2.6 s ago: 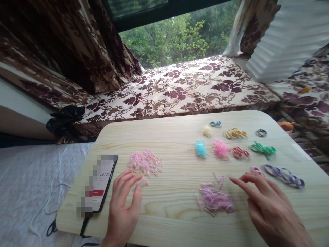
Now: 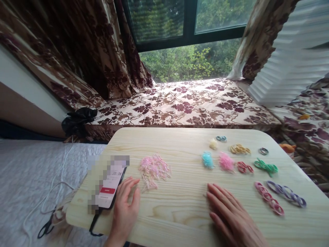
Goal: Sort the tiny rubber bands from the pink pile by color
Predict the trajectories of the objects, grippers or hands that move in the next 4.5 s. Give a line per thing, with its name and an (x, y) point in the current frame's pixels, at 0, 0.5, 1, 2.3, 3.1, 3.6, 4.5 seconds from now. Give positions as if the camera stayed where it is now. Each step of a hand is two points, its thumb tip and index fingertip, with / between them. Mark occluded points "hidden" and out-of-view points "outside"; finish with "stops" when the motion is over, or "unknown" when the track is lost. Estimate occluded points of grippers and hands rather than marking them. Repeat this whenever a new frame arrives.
tiny purple rubber band: hidden hidden hidden hidden hidden (165, 163) (217, 182)
right hand: (214, 209)/(206, 190) (241, 222)/(230, 194) (246, 222)/(233, 194) (180, 187)/(174, 177) (166, 161)/(161, 161) (166, 163)/(166, 167) (216, 186)/(217, 183)

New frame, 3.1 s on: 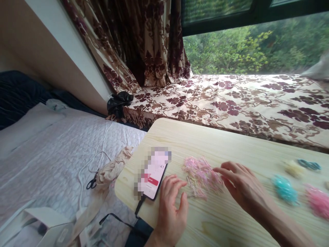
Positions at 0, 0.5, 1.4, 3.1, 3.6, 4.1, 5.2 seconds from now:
tiny purple rubber band: hidden (220, 176) outside outside hidden hidden hidden
left hand: (181, 192)/(186, 184) (181, 193)/(187, 185) (184, 192)/(187, 186) (185, 193)/(187, 189) (183, 192)/(189, 187) (179, 193)/(185, 183) (175, 193)/(173, 174)
right hand: (222, 173)/(211, 170) (222, 175)/(219, 179) outside/(327, 242) outside unknown

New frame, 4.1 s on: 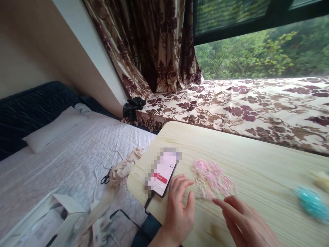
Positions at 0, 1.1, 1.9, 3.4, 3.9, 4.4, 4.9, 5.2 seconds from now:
tiny purple rubber band: hidden hidden (202, 180) outside outside hidden hidden hidden
left hand: (188, 193)/(193, 184) (183, 192)/(182, 173) (184, 192)/(182, 173) (188, 191)/(188, 181) stops
right hand: (223, 210)/(209, 199) (201, 181)/(196, 181) (208, 181)/(201, 182) outside outside (249, 214)/(247, 215) (227, 175)/(227, 181) (220, 175)/(221, 183)

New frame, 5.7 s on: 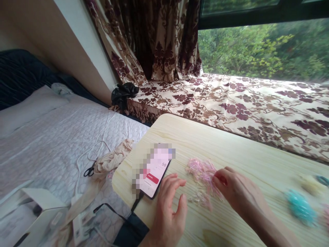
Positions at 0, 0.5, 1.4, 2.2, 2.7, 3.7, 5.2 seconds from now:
tiny pale yellow rubber band: hidden hidden hidden hidden hidden (219, 209) outside
left hand: (179, 194)/(184, 182) (179, 195)/(185, 184) (183, 196)/(190, 186) (182, 195)/(191, 187) (182, 196)/(191, 189) (183, 194)/(190, 188) (185, 195)/(190, 186)
right hand: (214, 177)/(217, 185) (238, 190)/(238, 195) (221, 201)/(220, 200) unknown

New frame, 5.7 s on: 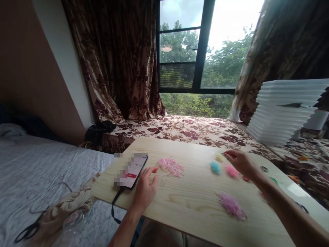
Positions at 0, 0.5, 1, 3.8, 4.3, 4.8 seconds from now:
left hand: (156, 175)/(160, 170) (153, 175)/(159, 168) (153, 175)/(159, 168) (162, 169)/(159, 163) unknown
right hand: (221, 155)/(222, 152) (173, 183)/(163, 183) (180, 179)/(173, 177) (179, 176)/(179, 170) (179, 177)/(179, 171) (177, 178)/(178, 173)

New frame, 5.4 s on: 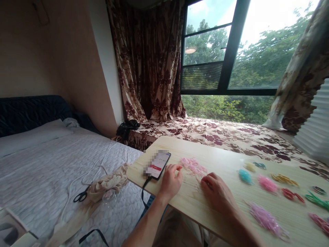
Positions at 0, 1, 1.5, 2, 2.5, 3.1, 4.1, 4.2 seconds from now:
tiny pale yellow rubber band: hidden hidden hidden hidden (206, 179) (210, 174) (260, 164) (259, 165)
right hand: (200, 178)/(201, 184) (205, 177)/(202, 178) (210, 176)/(206, 176) (208, 177)/(203, 173) (205, 178)/(208, 175) (211, 174)/(211, 179) (256, 163)/(259, 161) (256, 164)/(258, 162)

